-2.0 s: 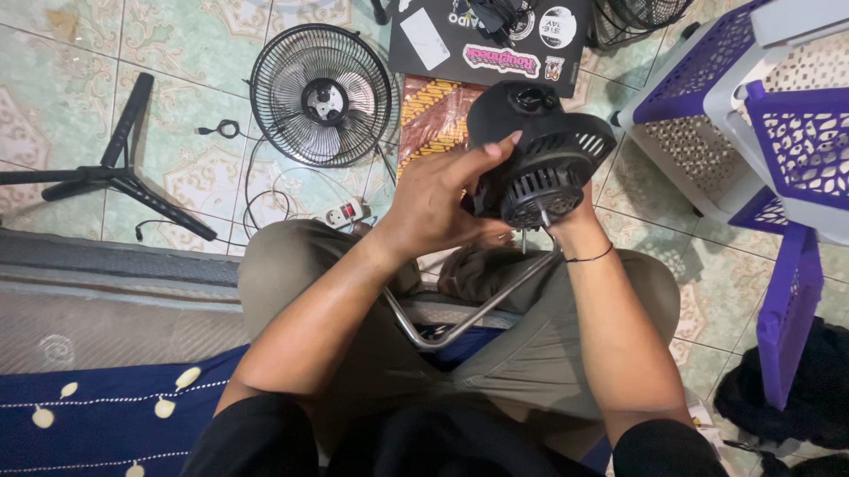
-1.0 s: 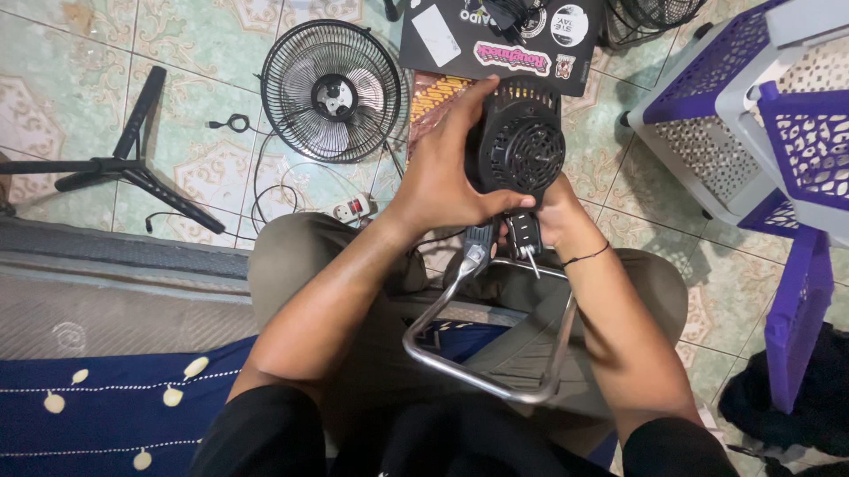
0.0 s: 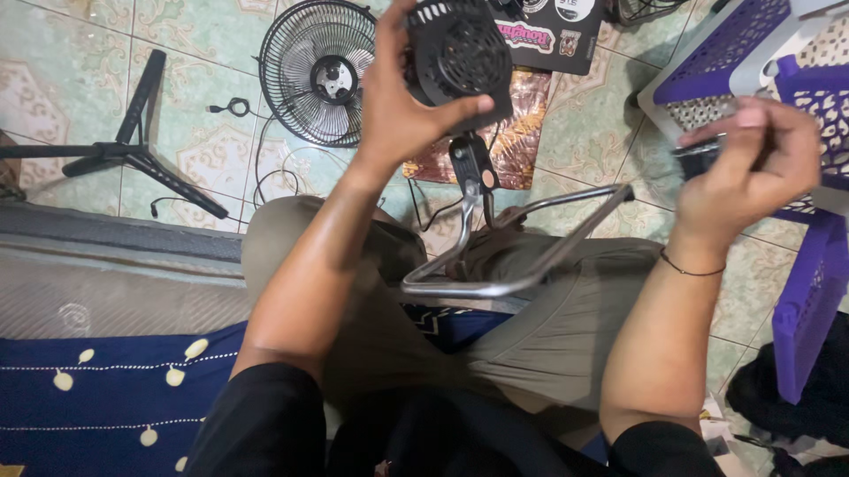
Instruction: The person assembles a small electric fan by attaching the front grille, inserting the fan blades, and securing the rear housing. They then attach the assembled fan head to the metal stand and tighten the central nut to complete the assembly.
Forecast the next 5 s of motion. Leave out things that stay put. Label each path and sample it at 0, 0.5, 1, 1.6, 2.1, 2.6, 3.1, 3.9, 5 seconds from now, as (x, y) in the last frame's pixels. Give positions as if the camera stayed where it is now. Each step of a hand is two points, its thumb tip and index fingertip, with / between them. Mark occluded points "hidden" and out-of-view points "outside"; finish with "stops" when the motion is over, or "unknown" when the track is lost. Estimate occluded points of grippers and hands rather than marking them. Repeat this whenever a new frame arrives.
black fan motor on chrome stand: (456, 69) (408, 41) (437, 92) (443, 93) (433, 85) (212, 24) (151, 26) (100, 29) (138, 94)
small black screwdriver bit case: (700, 158) (629, 187) (629, 198) (634, 198) (627, 193) (482, 188) (357, 154) (271, 119) (426, 96)
left hand: (488, 103)/outside (411, 29)/outside (426, 42)/(399, 38) (439, 39)/(407, 36) (436, 43)/(387, 3) outside unknown
right hand: (753, 115)/(742, 114) (653, 121)/(630, 100) (631, 139)/(633, 94) (633, 133)/(640, 90) (622, 131)/(628, 95) (489, 109)/(490, 72) (354, 84)/(346, 86) (250, 111)/(246, 94) (446, 70)/(434, 66)

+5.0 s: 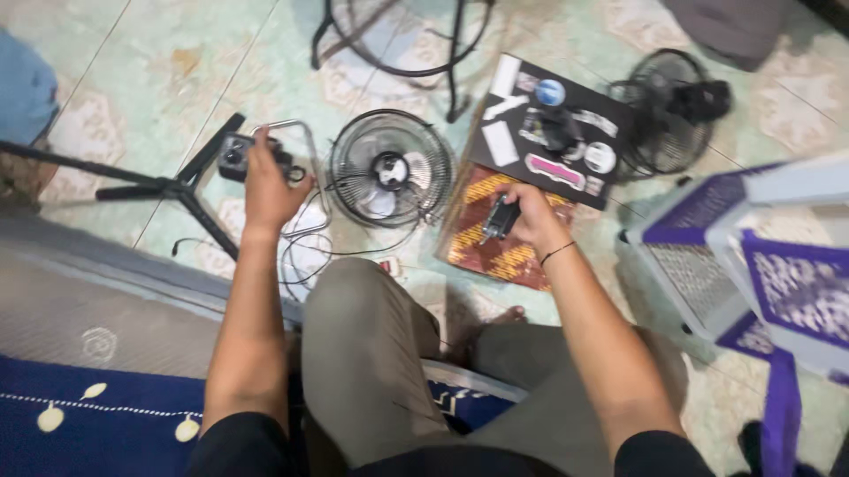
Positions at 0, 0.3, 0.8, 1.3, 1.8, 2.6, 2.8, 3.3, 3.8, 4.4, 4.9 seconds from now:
black fan motor on chrome stand: (255, 162) (296, 157) stops
small black screwdriver bit case: (501, 217) (529, 242) (561, 270) (577, 265) stops
black power adapter with cable: (560, 129) (560, 129) (560, 129) (573, 130) (578, 133) (601, 207) (576, 202) (566, 206) (552, 201) (458, 98) (510, 161)
left hand: (313, 176)/(268, 127) (440, 179)/(400, 117) (544, 252)/(534, 219) (534, 224)/(519, 200) (541, 217)/(522, 195) (601, 237)/(592, 200) (603, 226)/(589, 210) (590, 195)/(585, 201) (580, 208)/(600, 194) (467, 82)/(476, 83) (525, 135)/(550, 166)
right hand: (511, 197)/(499, 192) (551, 227)/(552, 224) (541, 243)/(561, 233) (570, 157)/(611, 119) (571, 147)/(585, 122) (585, 221)/(624, 199) (613, 221)/(619, 199) (618, 214)/(583, 202) (638, 201)/(629, 201) (626, 309)/(619, 318) (706, 215)/(699, 230)

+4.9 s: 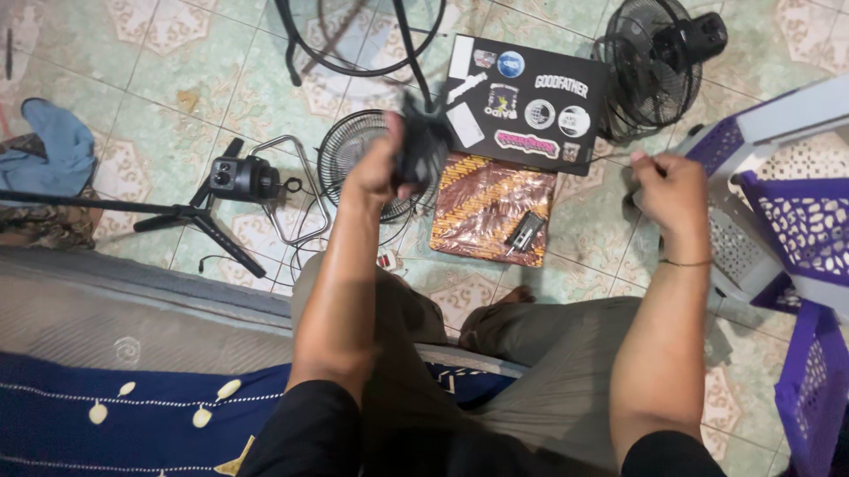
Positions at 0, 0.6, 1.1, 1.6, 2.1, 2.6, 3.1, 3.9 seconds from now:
black power adapter with cable: (419, 146) (463, 187) (450, 136) (407, 106) (457, 134) (436, 115) (415, 166) (485, 174)
left hand: (388, 118)/(435, 143) (474, 191)/(450, 169) (444, 128)/(434, 121) (390, 108)/(397, 82) (459, 133)/(443, 119) (440, 119)/(406, 101) (406, 128)/(419, 119) (483, 152)/(475, 142)
right hand: (635, 157)/(637, 174) (658, 147)/(649, 168) (524, 214)/(518, 219) (619, 173)/(611, 177) (518, 199)/(506, 214) (643, 163)/(614, 150) (665, 151)/(645, 168) (514, 213)/(539, 147)

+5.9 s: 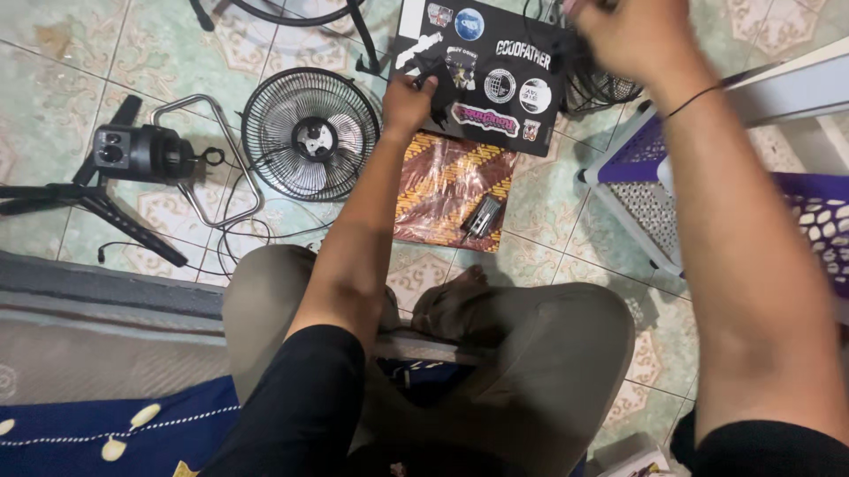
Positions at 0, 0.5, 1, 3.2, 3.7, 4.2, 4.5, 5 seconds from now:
black power adapter with cable: (438, 90) (435, 86) (462, 62) stops
black laptop with stickers: (478, 73) (478, 73) (481, 66) (516, 37) stops
black Sekai fan with grille: (600, 73) (600, 73) (600, 73) hidden hidden hidden (511, 177) (511, 148)
left hand: (436, 80)/(418, 85) (433, 82)/(409, 81) (395, 87)/(383, 85) (389, 30)/(389, 30) (458, 57)/(454, 54) (467, 217)/(416, 97) (465, 238)/(461, 150) (469, 175)/(448, 112)
right hand: (568, 5)/outside (538, 68)/(559, 56) (547, 88)/(551, 82) unknown

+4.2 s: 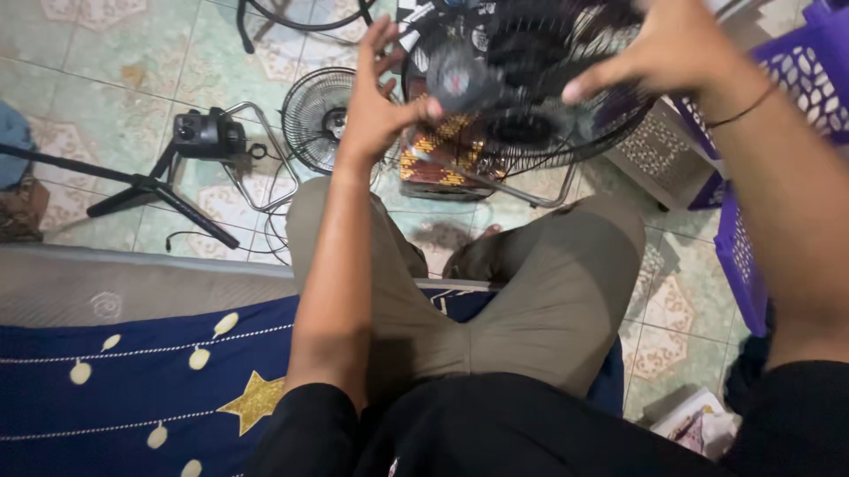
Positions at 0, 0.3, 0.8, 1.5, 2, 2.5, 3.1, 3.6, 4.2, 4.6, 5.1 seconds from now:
black Sekai fan with grille: hidden (485, 112) (485, 96) (491, 71) (488, 71) (492, 78) (490, 97) (480, 102) (452, 92) (446, 90) (444, 95)
left hand: (440, 110)/(386, 23) (446, 145)/(432, 76) (444, 103)/(419, 59) (451, 77)/(415, 39) (395, 50)/(400, 53) (421, 52)/(412, 49) (461, 114)/(439, 49) (444, 109)/(423, 51) (401, 84)/(385, 44) (420, 64)/(373, 13) (430, 62)/outside

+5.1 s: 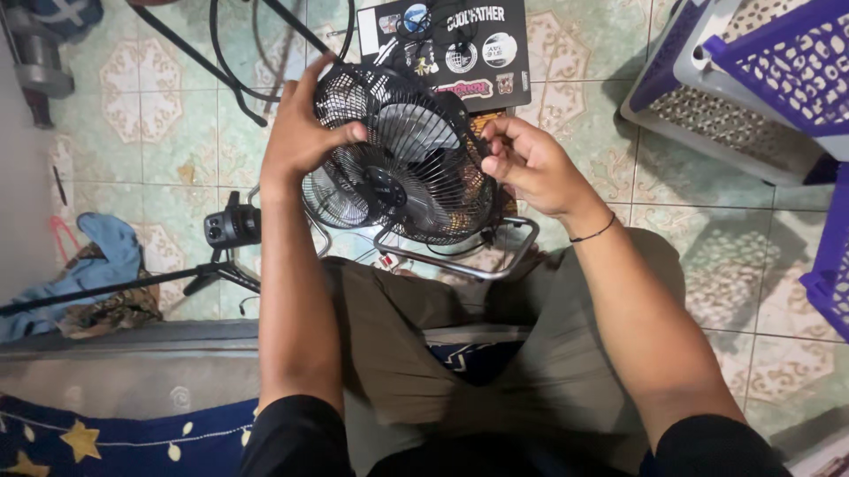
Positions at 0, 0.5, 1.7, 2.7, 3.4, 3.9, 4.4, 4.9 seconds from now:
black Sekai fan with grille: (403, 156) (399, 157) (391, 172) (381, 178) (367, 182) (395, 168) (463, 124) (450, 156)
left hand: (367, 140)/(326, 69) (366, 122)/(328, 89) (369, 149)/(334, 87) (417, 151)/(400, 115) (392, 153)/(375, 120) (385, 112)/(347, 68) (389, 141)/(365, 131) (406, 169)/(364, 188)
right hand: (485, 169)/(483, 145) (453, 192)/(471, 145) (443, 207)/(476, 164) (447, 221)/(477, 186) (428, 219)/(457, 187) (442, 207)/(445, 122) (536, 120)/(532, 66) (500, 110)/(497, 87)

